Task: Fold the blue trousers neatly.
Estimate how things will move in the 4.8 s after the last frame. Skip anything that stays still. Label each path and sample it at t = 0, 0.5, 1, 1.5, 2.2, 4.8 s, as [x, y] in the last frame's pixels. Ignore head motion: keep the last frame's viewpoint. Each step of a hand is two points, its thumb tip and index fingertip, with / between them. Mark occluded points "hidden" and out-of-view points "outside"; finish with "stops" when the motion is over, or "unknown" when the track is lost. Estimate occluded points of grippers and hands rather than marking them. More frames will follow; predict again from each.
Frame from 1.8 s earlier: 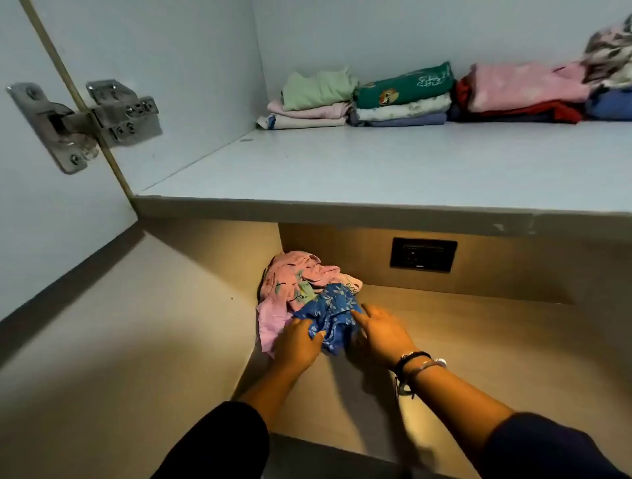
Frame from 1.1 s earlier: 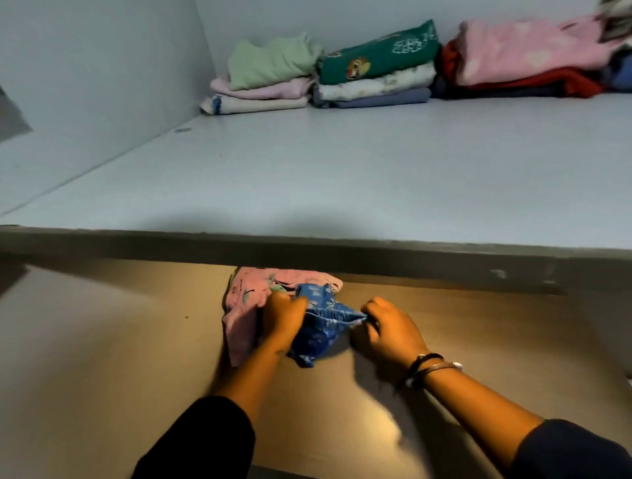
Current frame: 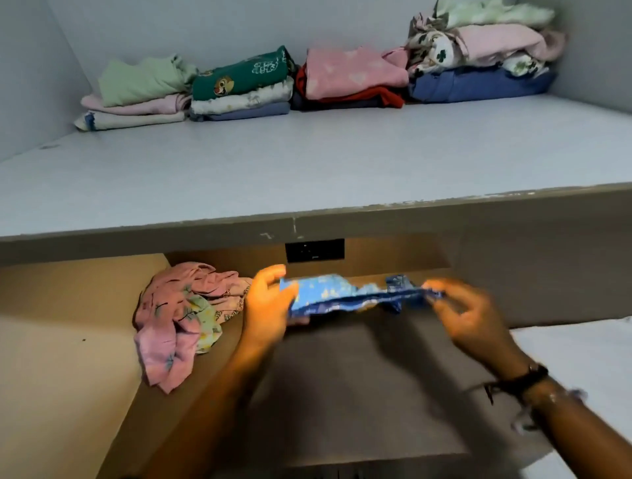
blue bow-print trousers: [346, 295] [345, 394] [361, 405] [337, 252] [341, 402] [274, 356]
left hand: [294, 288]/[291, 273] [284, 429]/[279, 421] [282, 380]/[282, 383] [276, 236]/[275, 240] [263, 445]/[260, 430] [205, 254]/[217, 256]
right hand: [427, 297]/[418, 286] [399, 427]/[405, 434] [394, 369]/[397, 377] [435, 194]/[466, 180] [374, 462]/[368, 453] [339, 402]/[324, 382]

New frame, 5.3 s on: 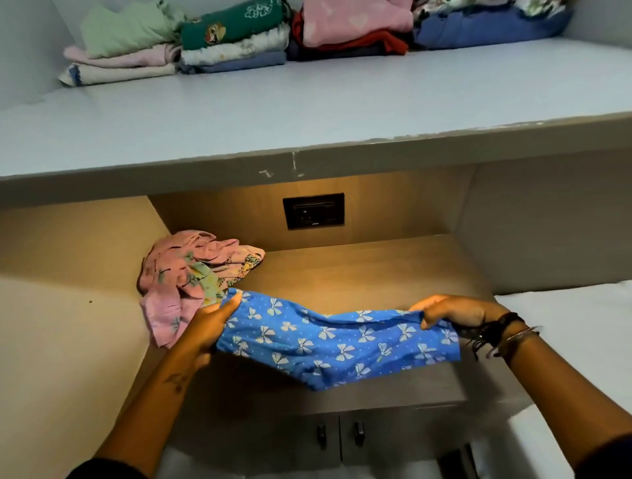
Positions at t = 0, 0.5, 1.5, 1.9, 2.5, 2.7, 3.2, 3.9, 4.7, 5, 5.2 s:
blue bow-print trousers: [331, 346] [324, 352] [356, 361] [372, 335] [366, 347] [390, 334] [387, 330] [406, 340] [407, 340] [427, 338] [443, 335]
left hand: [240, 300]/[244, 310] [251, 324]/[252, 339] [352, 299]/[344, 301] [341, 314]/[347, 313] [351, 318]/[341, 332] [347, 318]/[341, 325] [351, 301]/[346, 310] [401, 299]/[402, 305] [397, 327]/[389, 332] [419, 324]/[408, 327] [432, 324]/[422, 327]
right hand: [421, 326]/[407, 327] [390, 321]/[395, 298] [373, 288]/[338, 307] [393, 312]/[386, 308] [385, 332]/[400, 301] [337, 371]/[356, 330] [362, 345]/[364, 349] [431, 355]/[432, 368] [426, 336]/[437, 338] [446, 329]/[450, 327] [468, 330]/[470, 325]

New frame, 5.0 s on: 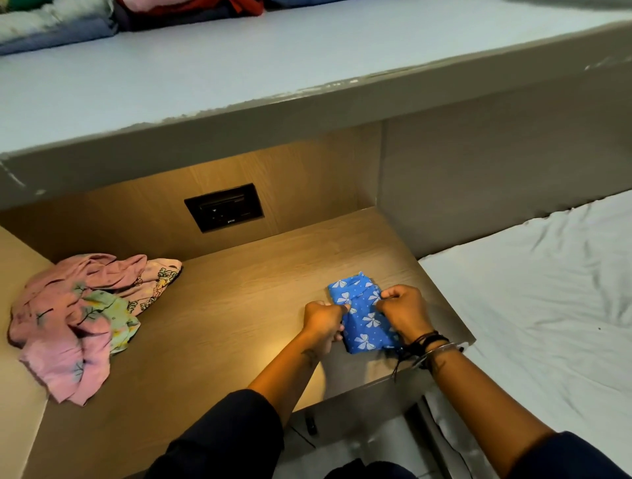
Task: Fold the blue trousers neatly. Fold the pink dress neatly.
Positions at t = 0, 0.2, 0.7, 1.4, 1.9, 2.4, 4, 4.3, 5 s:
blue bow-print trousers: [363, 314] [378, 308] [370, 305] [381, 308] stops
pink tree-print dress: [59, 319] [59, 319] [59, 319] [59, 319] [55, 314] [76, 333] hidden [240, 334] [256, 336]
left hand: [349, 306]/[338, 311] [361, 303]/[352, 308] [355, 298]/[350, 309] [101, 343]/[82, 332] [53, 330]/[49, 343] [63, 367]/[64, 353] unknown
right hand: [374, 304]/[377, 302] [395, 300]/[396, 295] [377, 319]/[377, 293] [169, 336]/[177, 314] [87, 312]/[73, 285] [92, 313]/[52, 289] unknown

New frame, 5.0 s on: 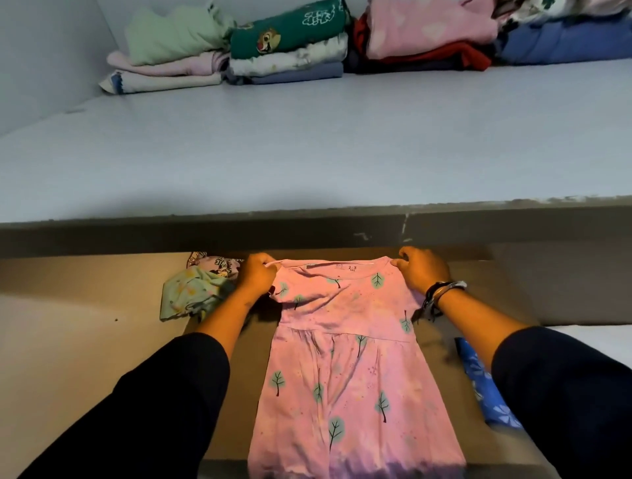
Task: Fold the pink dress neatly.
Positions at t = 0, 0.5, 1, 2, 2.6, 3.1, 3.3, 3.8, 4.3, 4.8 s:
pink tree-print dress: [348, 360] [343, 361] [338, 360] [338, 365] [335, 377] [351, 393] [345, 400] [348, 410] [360, 426] [360, 428]
left hand: [276, 264]/[278, 268] [274, 285]/[264, 279] [267, 279]/[267, 281] [262, 296]/[265, 295] outside/[260, 450] outside/[242, 472] outside outside outside outside
right hand: [393, 258]/[400, 267] [398, 286]/[411, 296] [388, 282]/[392, 281] [395, 283]/[401, 276] [425, 452]/[440, 462] [435, 458]/[437, 473] [445, 460]/[447, 468] [464, 469]/[460, 478] [484, 472]/[479, 476] outside/[498, 477]

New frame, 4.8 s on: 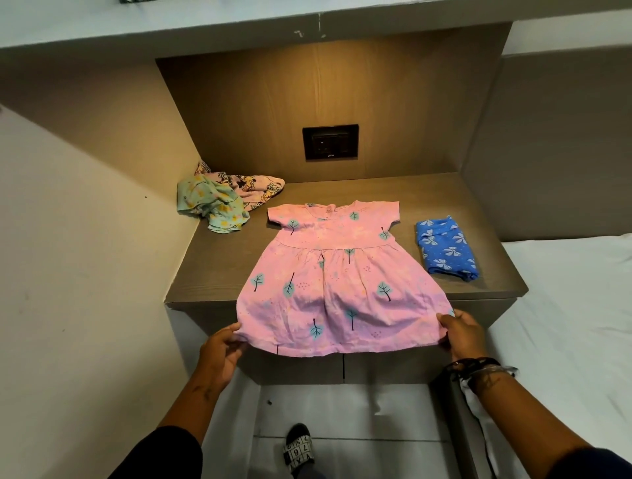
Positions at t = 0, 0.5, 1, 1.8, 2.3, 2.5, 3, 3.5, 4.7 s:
pink tree-print dress: [338, 275] [340, 275] [332, 233] [332, 218] [331, 217] [330, 227] [328, 228] [327, 235] [330, 215]
left hand: [238, 336]/[242, 329] [219, 307]/[222, 305] [221, 213]/[225, 211] [263, 191]/[254, 188] [268, 247]/[271, 243] [263, 255]/[264, 252] [309, 251]/[309, 232] [294, 227]/[296, 220] [323, 237]/[319, 208]
right hand: [440, 315]/[441, 313] [456, 286]/[451, 279] [433, 229]/[425, 219] [405, 194]/[418, 187] [410, 232]/[392, 212] [406, 248]/[389, 229] [343, 238]/[346, 222] [366, 223]/[374, 208] [347, 229]/[345, 204]

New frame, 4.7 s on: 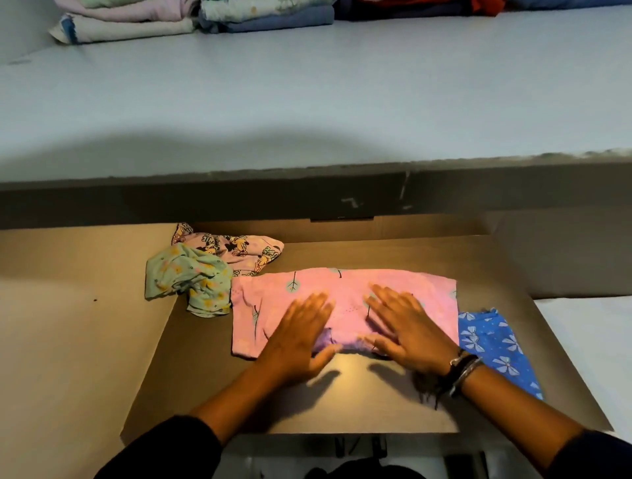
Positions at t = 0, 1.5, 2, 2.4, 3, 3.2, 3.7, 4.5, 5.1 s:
pink tree-print dress: [346, 311] [352, 326] [356, 330] [370, 333] [405, 348] [410, 344] [399, 335] [372, 342] [374, 337]
left hand: [337, 344]/[331, 299] [270, 319]/[263, 316] [277, 320]/[272, 321] [316, 284]/[306, 280] [462, 305]/[448, 297] [391, 286]/[393, 289] [360, 388]/[370, 352] [328, 308]/[341, 332] [330, 330]/[319, 332]
right hand: [369, 335]/[364, 294] [268, 372]/[268, 347] [255, 351]/[258, 336] [297, 328]/[305, 334] [425, 367]/[423, 369] [440, 364]/[465, 358] [413, 395]/[406, 344] [402, 321]/[404, 325] [371, 345]/[374, 311]

